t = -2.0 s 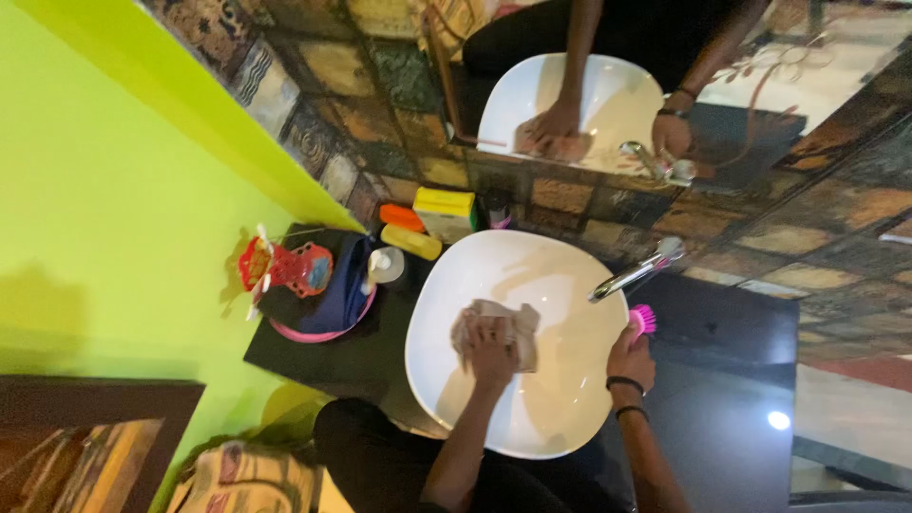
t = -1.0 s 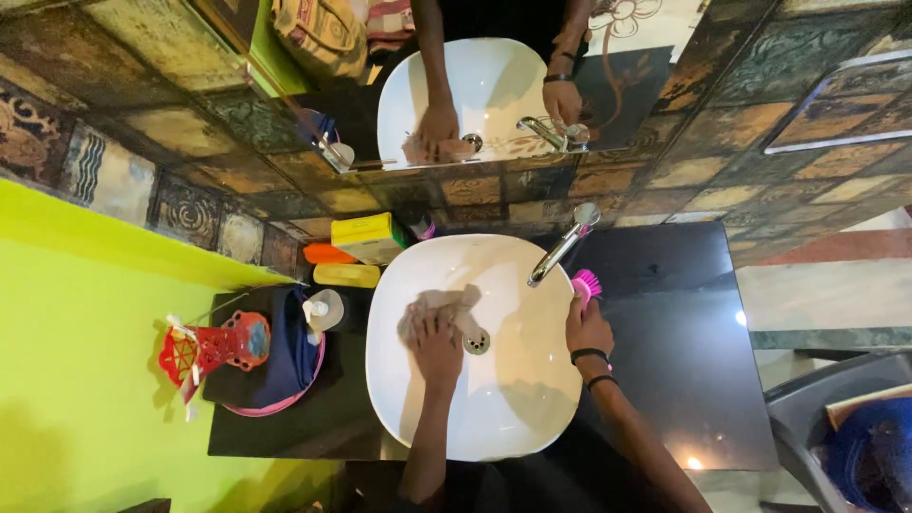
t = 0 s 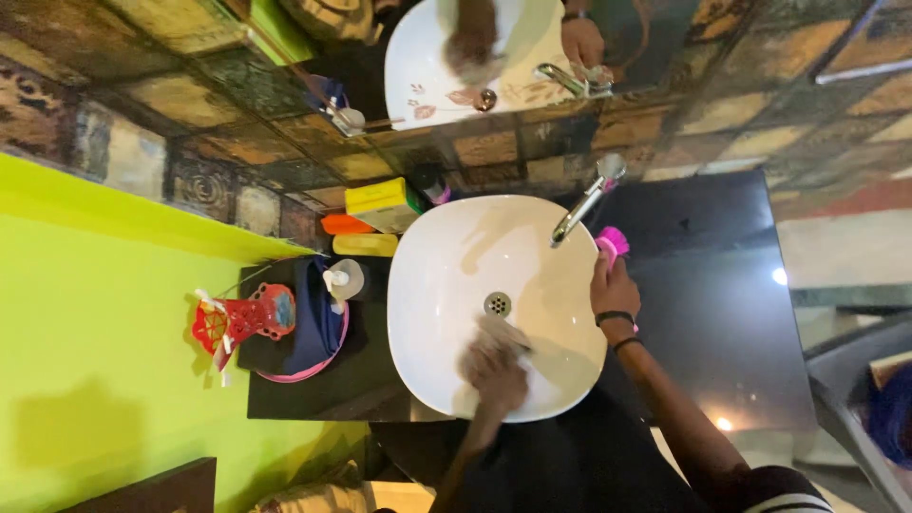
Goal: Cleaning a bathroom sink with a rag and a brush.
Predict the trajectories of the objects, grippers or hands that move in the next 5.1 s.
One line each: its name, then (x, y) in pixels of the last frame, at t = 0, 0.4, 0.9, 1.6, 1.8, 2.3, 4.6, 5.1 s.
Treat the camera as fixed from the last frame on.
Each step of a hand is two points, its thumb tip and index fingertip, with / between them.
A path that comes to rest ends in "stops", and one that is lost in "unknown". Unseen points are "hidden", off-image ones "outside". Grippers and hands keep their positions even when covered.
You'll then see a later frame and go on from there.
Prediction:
grey-brown rag: (494, 349) (567, 291) (490, 356) (478, 304) (494, 358) (575, 306) (455, 305) hidden
left hand: (524, 358)/(505, 334) (586, 319)/(580, 285) (537, 372)/(505, 353) (507, 329)/(479, 301) (541, 379)/(502, 348) (507, 299)/(513, 271) (441, 279)/(451, 282) unknown

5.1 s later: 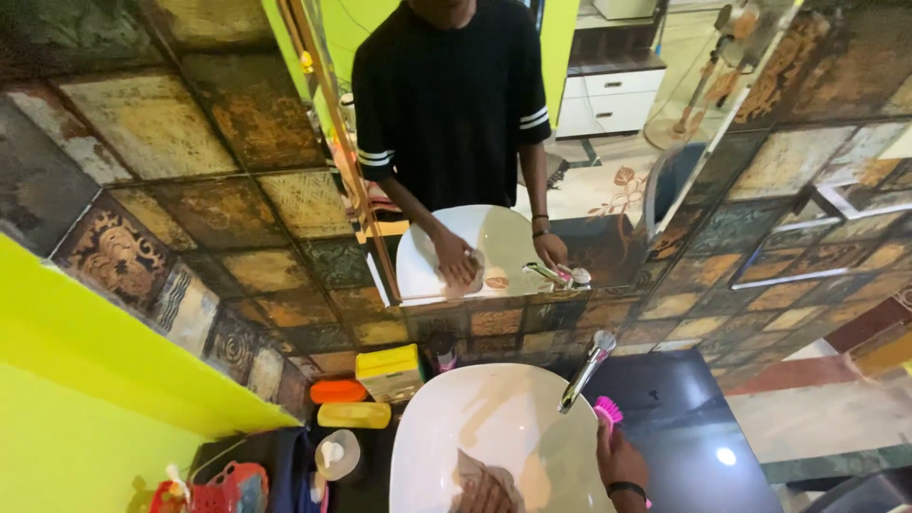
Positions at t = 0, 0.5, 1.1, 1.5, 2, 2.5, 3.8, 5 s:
grey-brown rag: hidden hidden outside (515, 475) outside (520, 408) (475, 414) (438, 444)

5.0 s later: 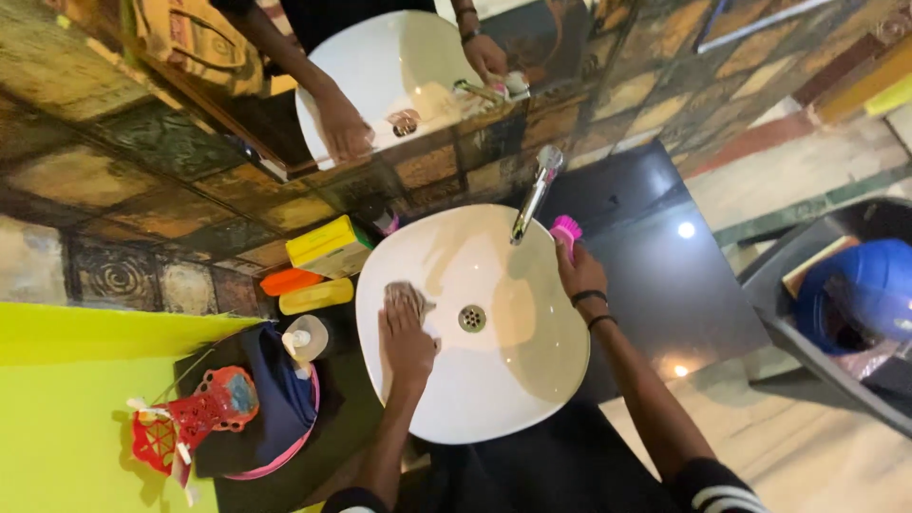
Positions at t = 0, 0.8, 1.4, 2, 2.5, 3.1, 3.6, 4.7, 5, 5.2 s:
grey-brown rag: (406, 304) (499, 253) (469, 394) (475, 240) (495, 411) (458, 307) (458, 307) (437, 349) (489, 392) (519, 296)
pink scrub brush: (566, 235) (564, 238) (560, 228) (568, 234) (567, 232) (567, 231) (572, 233) (363, 371) (350, 355) (346, 355)
left hand: (443, 333)/(419, 300) (511, 274)/(504, 245) (497, 408)/(481, 383) (490, 277)/(486, 248) (500, 420)/(485, 396) (441, 355)/(417, 339) (421, 380)/(424, 363) (377, 363)/(383, 354) (365, 348)/(374, 335) (361, 349)/(373, 336)
right hand: (560, 241)/(568, 253) (558, 242)/(567, 256) (555, 236)/(564, 244) (562, 237)/(569, 245) (560, 237)/(569, 245) (561, 236)/(568, 251) (566, 238)/(575, 251) (439, 373)/(425, 328) (500, 400)/(490, 400) (509, 322)/(510, 294)

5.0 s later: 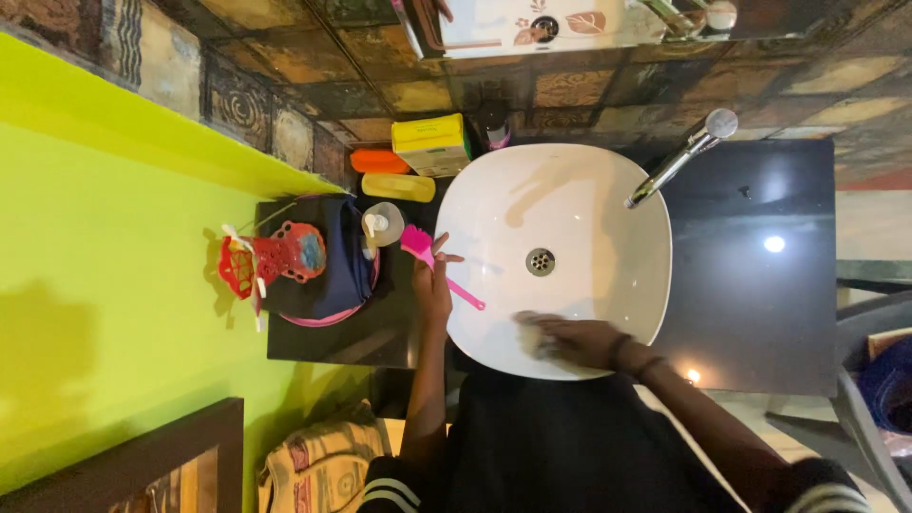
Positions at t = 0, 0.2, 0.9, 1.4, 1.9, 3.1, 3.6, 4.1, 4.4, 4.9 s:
grey-brown rag: (539, 336) (602, 259) (621, 277) (482, 340) (586, 246) (487, 331) (572, 238) (472, 335) (538, 328) (480, 273)
right hand: (545, 348)/(535, 344) (580, 280)/(592, 254) (603, 300)/(611, 283) (491, 354)/(481, 331) (583, 255)/(593, 223) (498, 343)/(475, 325) (605, 236)/(610, 213) (479, 349)/(463, 333) (562, 309)/(545, 303) (485, 301)/(474, 268)

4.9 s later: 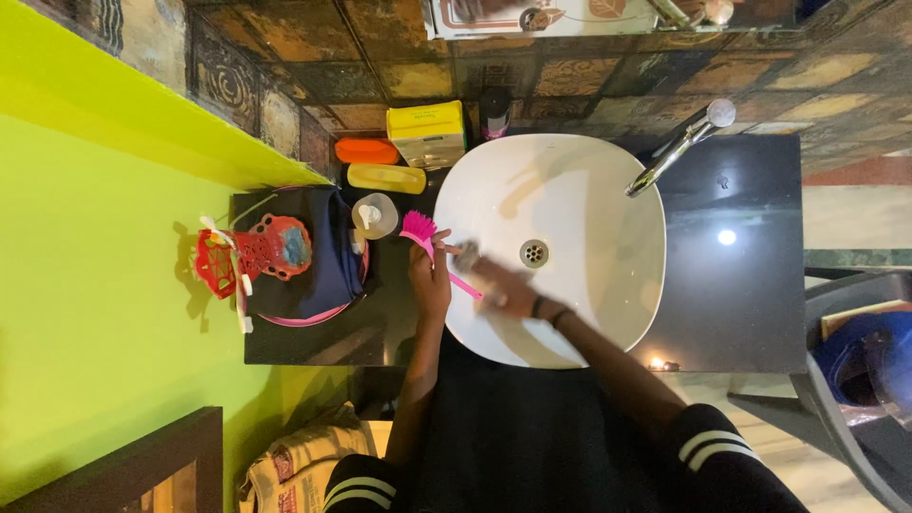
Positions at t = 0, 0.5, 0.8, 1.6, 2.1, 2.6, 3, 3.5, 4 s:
grey-brown rag: (477, 268) (604, 293) (591, 280) (619, 233) (476, 325) (528, 166) (490, 330) (484, 215) (563, 306)
right hand: (483, 297)/(471, 263) (605, 282)/(597, 265) (579, 298)/(580, 263) (628, 241)/(628, 218) (497, 349)/(484, 338) (516, 199)/(536, 174) (504, 355)/(497, 340) (493, 257)/(478, 214) (543, 307)/(566, 289)

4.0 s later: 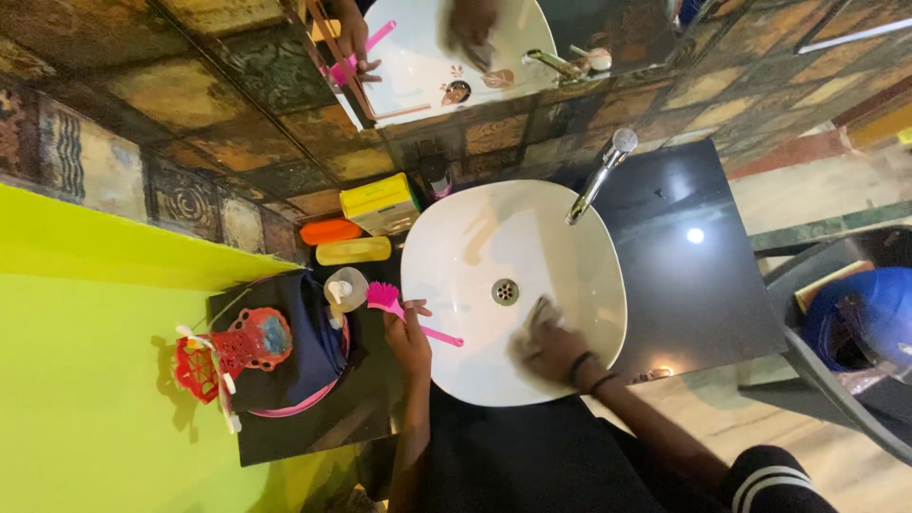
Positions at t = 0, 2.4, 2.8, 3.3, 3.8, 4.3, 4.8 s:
grey-brown rag: (537, 336) (555, 233) (498, 297) (539, 251) (532, 340) (496, 363) (561, 339)
pink scrub brush: (390, 305) (376, 291) (387, 292) (390, 304) (403, 298) stops
right hand: (518, 341)/(537, 319) (554, 262)/(553, 228) (500, 339)/(492, 295) (534, 283)/(524, 245) (538, 354)/(513, 338) (513, 368)/(491, 348) (571, 352)/(542, 337)

